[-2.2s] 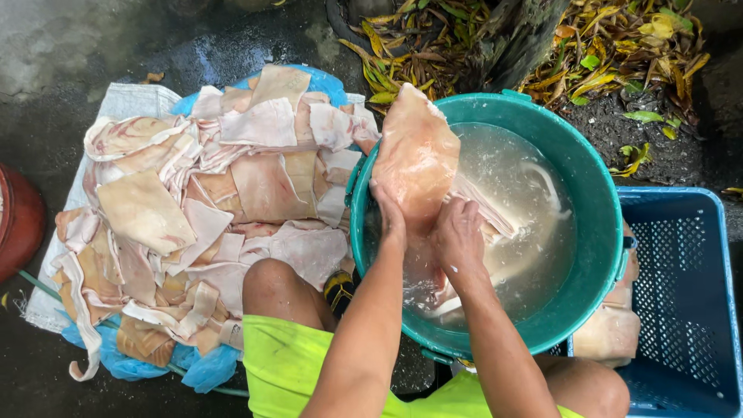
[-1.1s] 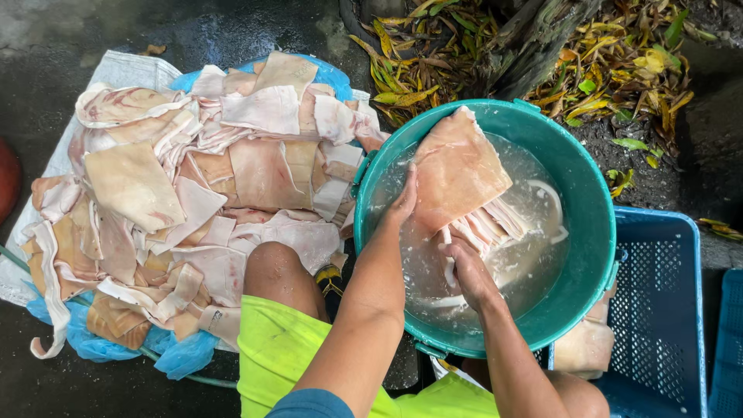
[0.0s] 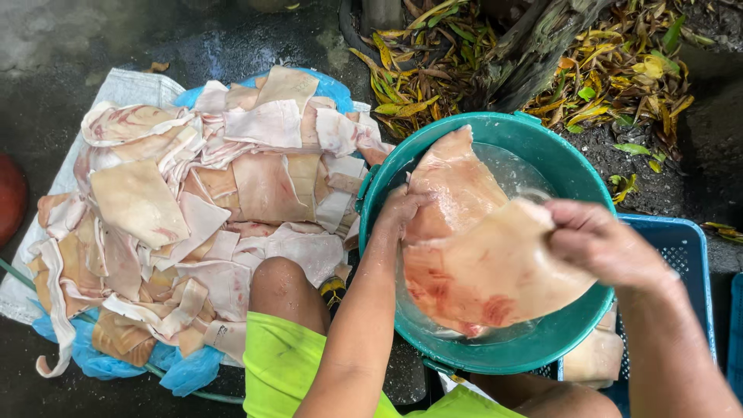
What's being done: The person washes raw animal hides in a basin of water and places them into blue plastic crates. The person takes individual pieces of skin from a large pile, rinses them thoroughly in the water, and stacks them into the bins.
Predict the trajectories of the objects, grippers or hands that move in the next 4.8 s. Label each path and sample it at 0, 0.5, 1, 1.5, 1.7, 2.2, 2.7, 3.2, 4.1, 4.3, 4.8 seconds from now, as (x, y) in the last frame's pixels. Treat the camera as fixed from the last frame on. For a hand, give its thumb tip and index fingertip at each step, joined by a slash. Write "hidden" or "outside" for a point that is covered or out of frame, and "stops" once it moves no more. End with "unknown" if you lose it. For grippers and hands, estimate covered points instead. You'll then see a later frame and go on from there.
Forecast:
pinkish-tan hide piece: (453, 183) (454, 145) (450, 141) (459, 140) (459, 140) (467, 135) (466, 142) stops
blood-stained hide piece: (493, 269) (452, 201) (452, 190) (463, 195) (462, 195) (465, 194) (467, 198) (460, 198) (460, 184) (459, 184) (470, 183)
pale hide piece with orange spots: hidden hidden hidden hidden hidden hidden hidden hidden (475, 272) (460, 268) (464, 284)
left hand: (433, 193)/(431, 185) (392, 178)/(388, 176) (395, 175)/(397, 177) (406, 180)/(410, 185) (405, 178)/(409, 179) (417, 174)/(415, 183) (419, 174)/(421, 179) (399, 191)/(399, 200) (417, 209)/(415, 217) (424, 212)/(420, 221) (434, 210)/(425, 217)
right hand: (545, 243)/(522, 226) (500, 235)/(506, 224) (450, 283)/(464, 261) (452, 284)/(452, 272) (446, 278)/(443, 261) (416, 273)/(417, 275) (418, 264)/(415, 258) (449, 260)/(440, 251) (500, 263)/(489, 248) (505, 270)/(493, 261) (475, 271)/(456, 272)

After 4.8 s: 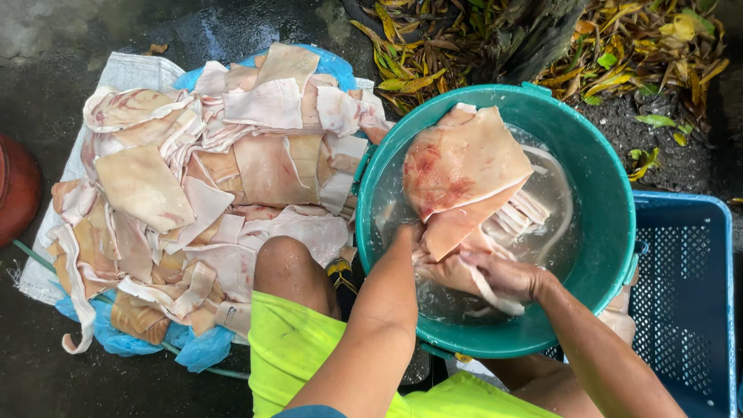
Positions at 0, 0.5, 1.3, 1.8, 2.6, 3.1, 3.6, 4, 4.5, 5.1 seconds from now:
blood-stained hide piece: (464, 163) (450, 169) (454, 176) (453, 179) (456, 169) (418, 167) stops
pale hide piece with orange spots: (462, 267) (461, 262) (467, 256) (465, 266) (464, 272) (460, 215) (462, 234) (459, 229) (458, 236) (465, 260)
left hand: (429, 192)/(423, 199) (421, 192)/(413, 198) (423, 192)/(413, 196) (427, 188)/(416, 191) (436, 260)/(425, 241) (444, 192)/(448, 185) (447, 222)/(443, 202) (445, 204)/(430, 194) (443, 195)/(437, 195) (448, 219)/(437, 219)
right hand: (470, 255)/(452, 257) (451, 268)/(445, 269) (441, 278)/(445, 287) (423, 282)/(431, 278) (487, 308)/(473, 297) (511, 144)/(530, 118) (503, 168)/(506, 173) (471, 203)/(495, 168) (472, 202)/(487, 168) (473, 200)/(478, 179)

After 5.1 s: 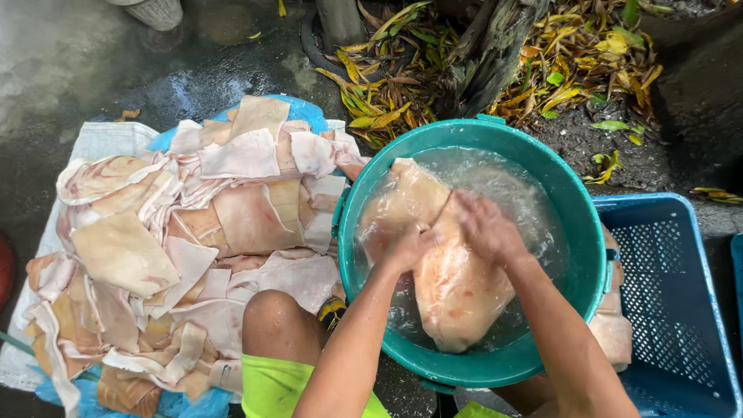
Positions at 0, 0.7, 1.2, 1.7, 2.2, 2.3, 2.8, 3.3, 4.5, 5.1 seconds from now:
pinkish-tan hide piece: (415, 158) (415, 158) (415, 158) (415, 158) (415, 158) (399, 203) (448, 165) (467, 227) (463, 242) (482, 245)
blood-stained hide piece: (401, 207) (395, 226) (446, 252) (444, 283) (456, 272) (458, 270) (465, 274) (432, 294) (528, 302) (648, 335)
pale hide piece with orange spots: (459, 279) (475, 286) (473, 292) (416, 303) (427, 303) (425, 303) (425, 309) (403, 299) (409, 318) (424, 307)
left hand: (437, 240)/(427, 240) (453, 279)/(445, 259) (440, 252)/(440, 240) (436, 225)/(439, 221) (455, 264)/(438, 224) (452, 265)/(441, 230) (448, 264)/(444, 236) (417, 228)/(426, 227) (440, 249)/(443, 219) (458, 249)/(466, 209)
right hand: (459, 220)/(462, 199) (422, 209)/(425, 190) (539, 200)/(528, 181) (447, 229)/(479, 204) (438, 186)/(458, 162) (421, 195)/(437, 177) (469, 164)/(478, 146) (490, 200)/(502, 183) (481, 260)/(494, 253) (506, 280)/(524, 267)

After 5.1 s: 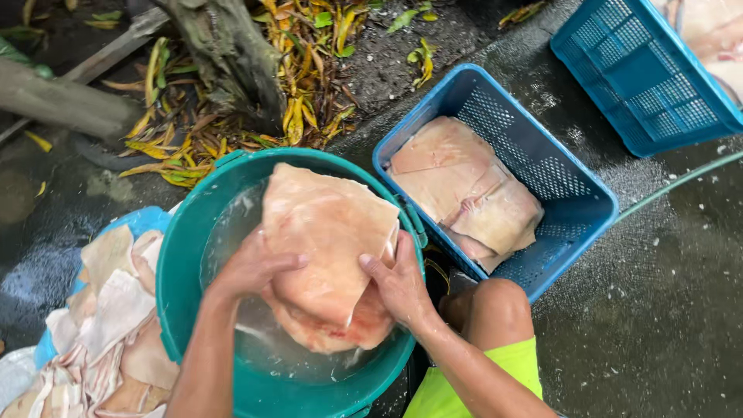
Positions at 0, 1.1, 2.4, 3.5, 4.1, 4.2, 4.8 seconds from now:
pinkish-tan hide piece: (325, 242) (522, 225) (486, 239) stops
blood-stained hide piece: (342, 325) (476, 267) hidden hidden hidden hidden hidden
pale hide piece with orange spots: (308, 333) (461, 264) hidden hidden hidden hidden hidden
folded stack of pale hides: hidden hidden (309, 256) (335, 261) (306, 272) (299, 266) (303, 236)
left hand: (304, 262)/(299, 215) (496, 226)/(506, 195) (292, 285)/(268, 246) (327, 308)/(327, 297) (306, 271)/(305, 258) (296, 258)/(292, 242) (312, 262)/(252, 240)
right hand: (364, 256)/(381, 228) (537, 240)/(547, 237) (323, 237)/(326, 200) (323, 220)/(330, 212) (322, 302)/(295, 278) (315, 288)/(285, 268) (331, 240)/(344, 192)

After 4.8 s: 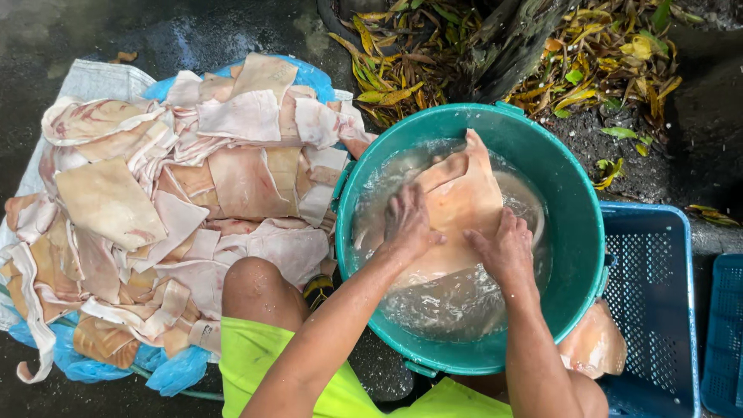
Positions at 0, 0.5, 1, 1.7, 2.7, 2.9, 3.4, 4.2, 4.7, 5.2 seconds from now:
folded stack of pale hides: (453, 215) (451, 215) (447, 217) (444, 202) (452, 249) (459, 246) (460, 247) (462, 244) (465, 249) (468, 248)
left hand: (443, 239)/(415, 183) (439, 246)/(409, 197) (438, 235)/(407, 201) (439, 218)/(409, 188) (438, 208)/(427, 197) (445, 210)/(416, 189) (446, 210)/(419, 185) (433, 242)/(421, 183) (431, 243)/(426, 184) (432, 244)/(428, 185)
right hand: (471, 237)/(510, 212) (476, 243)/(481, 239) (473, 239)/(463, 225) (464, 223)/(448, 216) (463, 239)/(523, 209) (409, 278)/(472, 240) (462, 255)/(515, 252) (504, 242)/(497, 238) (495, 259)/(483, 245) (498, 263)/(487, 249)

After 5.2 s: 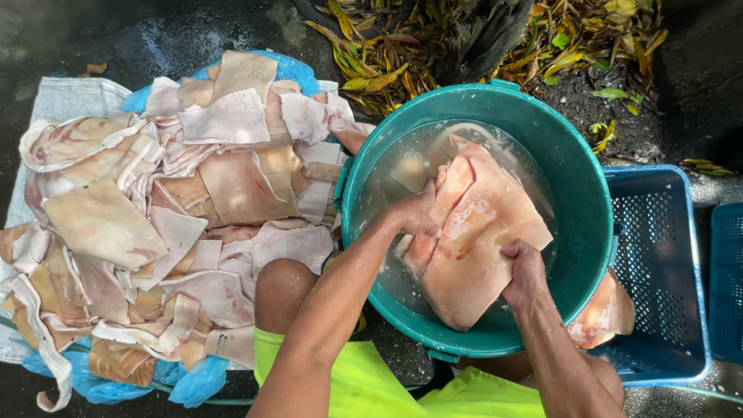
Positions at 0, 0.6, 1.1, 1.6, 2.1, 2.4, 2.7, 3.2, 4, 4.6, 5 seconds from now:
folded stack of pale hides: (474, 235) (471, 226) (472, 220) (467, 205) (468, 200) (470, 199) (464, 200) (459, 194) (426, 189) stops
left hand: (438, 234)/(427, 174) (440, 225)/(415, 177) (439, 214)/(437, 164) (431, 209)/(417, 171) (442, 173)/(424, 143) (441, 178)/(423, 147) (436, 174)/(432, 174) (427, 175)/(437, 179) (418, 209)/(411, 162) (410, 194)/(408, 151) (413, 159)/(406, 144)
right hand: (506, 248)/(493, 234) (508, 234)/(484, 229) (518, 225)/(485, 209) (519, 209)/(474, 197) (541, 200)/(488, 182) (536, 191)/(489, 175) (523, 192)/(482, 183) (505, 204)/(500, 189) (434, 194)/(462, 169) (413, 183)/(412, 174) (431, 213)/(436, 207)

